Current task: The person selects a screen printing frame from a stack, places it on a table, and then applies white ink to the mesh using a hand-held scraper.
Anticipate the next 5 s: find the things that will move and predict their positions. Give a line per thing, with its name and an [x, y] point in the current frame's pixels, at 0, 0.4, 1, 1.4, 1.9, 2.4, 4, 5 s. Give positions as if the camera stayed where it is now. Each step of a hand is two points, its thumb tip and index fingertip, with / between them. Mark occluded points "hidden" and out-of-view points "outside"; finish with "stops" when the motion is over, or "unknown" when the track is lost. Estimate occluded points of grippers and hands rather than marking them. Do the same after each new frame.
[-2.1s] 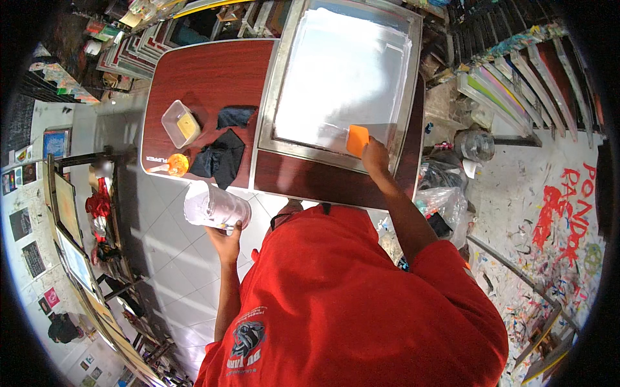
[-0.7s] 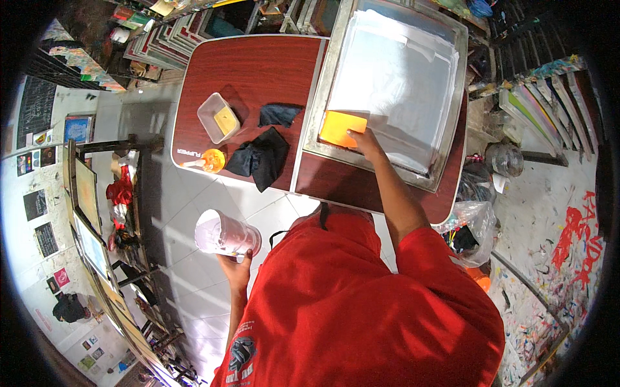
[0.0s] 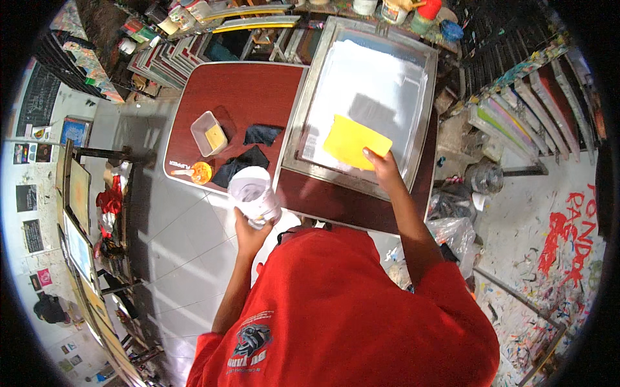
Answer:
orange plastic scraper: [356, 143] [358, 155] [335, 149] [412, 163] [403, 182] [401, 182] [373, 171] [319, 153]
white ink tub: [255, 195] [300, 164] [279, 167] [248, 200] [240, 210] [244, 205] [228, 226] [214, 237]
left hand: [271, 221]/[247, 200] [308, 194]/[283, 168] [296, 196]/[262, 174] [272, 221]/[245, 205] [260, 229]/[233, 212] [264, 225]/[236, 206] [251, 243]/[224, 227] [236, 251]/[210, 240]
right hand: [365, 151]/[362, 145] [369, 164]/[366, 152] [367, 153]/[345, 142] [418, 166]/[419, 165] [410, 186]/[414, 187] [407, 184]/[405, 183] [381, 176]/[384, 172] [325, 157]/[330, 156]

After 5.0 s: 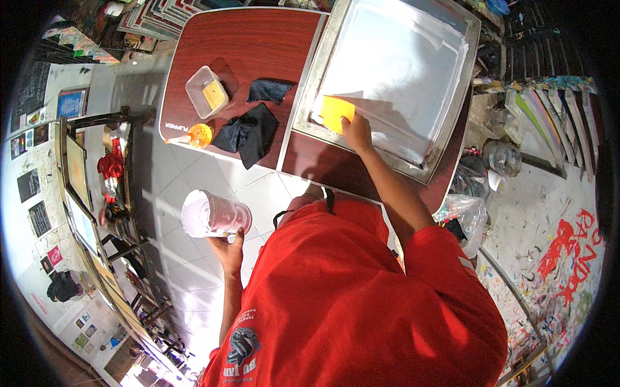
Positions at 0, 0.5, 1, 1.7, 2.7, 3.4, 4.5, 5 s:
orange plastic scraper: [337, 113] [380, 102] [360, 132] [396, 105] [379, 100] [338, 103] [337, 111] [349, 109]
white ink tub: [216, 215] [254, 164] [317, 131] [291, 123] [239, 197] [234, 232] [232, 223] [239, 198]
left hand: [241, 230]/[212, 218] [273, 190]/[246, 169] [332, 163]/[303, 135] [317, 159]/[276, 134] [269, 215]/[233, 203] [263, 244]/[230, 238] [261, 236]/[229, 228] [267, 216]/[236, 202]
right hand: [344, 119]/[350, 117] [388, 111]/[385, 108] [388, 144]/[378, 129] [409, 123]/[406, 112] [383, 106]/[385, 102] [340, 108]/[341, 105] [341, 115]/[340, 114] [356, 114]/[355, 111]

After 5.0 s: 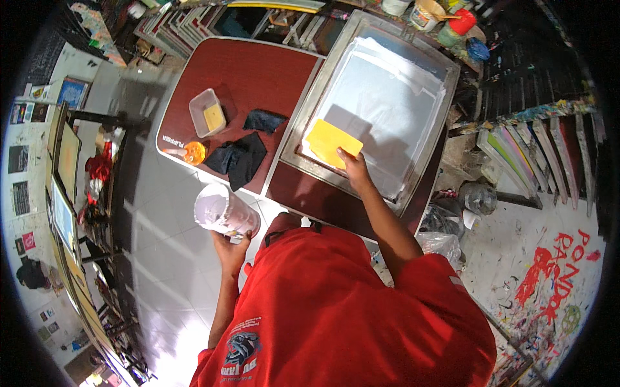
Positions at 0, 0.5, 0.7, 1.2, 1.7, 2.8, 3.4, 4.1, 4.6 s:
orange plastic scraper: [333, 144] [326, 115] [299, 122] [385, 186] [384, 209] [403, 194] [402, 190] [410, 169] [419, 146]
white ink tub: [226, 212] [284, 138] [272, 129] [238, 122] [243, 134] [239, 135] [234, 137] [237, 137] [232, 141]
left hand: [249, 232]/[222, 215] [282, 174]/[268, 141] [270, 166]/[260, 131] [244, 156]/[232, 128] [244, 166]/[233, 134] [243, 165]/[231, 136] [239, 167]/[227, 137] stops
right hand: [339, 149]/[338, 147] [331, 134]/[333, 126] [312, 140]/[310, 127] [382, 198]/[386, 193] [386, 213]/[389, 211] [403, 199]/[403, 200] [402, 193]/[402, 193] [409, 173]/[406, 176] [419, 151]/[420, 153]

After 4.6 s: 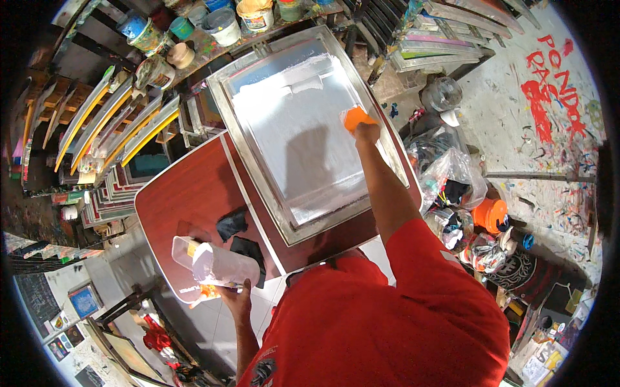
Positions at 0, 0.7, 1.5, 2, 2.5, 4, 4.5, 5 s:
orange plastic scraper: [357, 119] [344, 84] [349, 65] [336, 71] [291, 88] [234, 92] [181, 179] [182, 235]
white ink tub: [225, 268] [227, 273] [234, 279] [232, 280] [233, 287] [230, 140] [167, 195] [139, 231]
left hand: [248, 282]/[218, 271] [251, 285]/[222, 279] [257, 289]/[229, 285] [256, 291]/[229, 287] [257, 295]/[230, 293] [254, 167]/[222, 156] [209, 226]/[166, 202] [187, 260]/[145, 236]
right hand: [362, 123]/[364, 123] [348, 82]/[350, 84] [353, 62]/[355, 58] [341, 67]/[342, 63] [298, 82]/[299, 78] [261, 91]/[256, 81] [236, 180]/[188, 178] [241, 258]/[206, 250]

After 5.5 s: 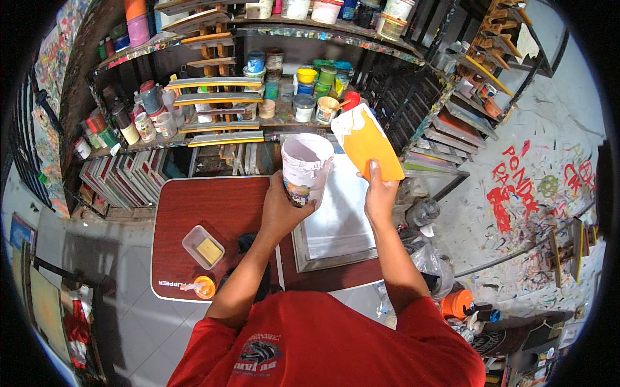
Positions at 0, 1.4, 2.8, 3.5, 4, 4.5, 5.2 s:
orange plastic scraper: [367, 142] [383, 159] [391, 223] [379, 158] [366, 153] [371, 156] [349, 158]
white ink tub: [306, 168] [316, 179] [265, 252] [268, 262] [264, 274] [259, 269] [255, 271]
left hand: [314, 201]/[289, 173] [313, 213]/[291, 184] [279, 275]/[260, 252] [290, 274]/[270, 264] [285, 283]/[265, 274] [281, 278]/[262, 269] [277, 281]/[259, 274]
right hand: [375, 161]/[373, 152] [392, 178]/[390, 170] [397, 226]/[395, 226] [381, 158]/[384, 159] [369, 151]/[372, 151] [373, 154]/[375, 153] [355, 155]/[357, 154]

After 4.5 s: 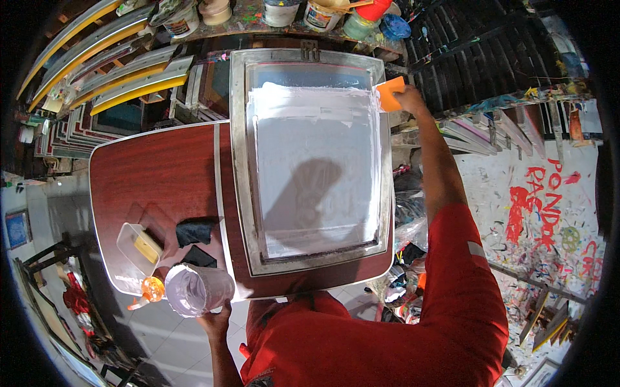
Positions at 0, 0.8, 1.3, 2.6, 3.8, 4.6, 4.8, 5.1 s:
orange plastic scraper: [389, 95] [353, 91] [305, 87] [350, 142] outside outside outside [396, 297]
white ink tub: [199, 289] [196, 289] [195, 297] [248, 188] outside [254, 376] [254, 379] [189, 333]
left hand: [225, 301]/[202, 289] [222, 302]/[200, 291] [222, 306]/[192, 296] [262, 234]/[225, 198] outside/[174, 375] [270, 377]/[205, 357] [272, 379]/[207, 362] [224, 350]/[167, 326]
right hand: [393, 93]/[396, 90] [363, 89]/[367, 87] [317, 81]/[320, 75] [385, 167]/[383, 142] outside outside outside [404, 314]/[408, 300]

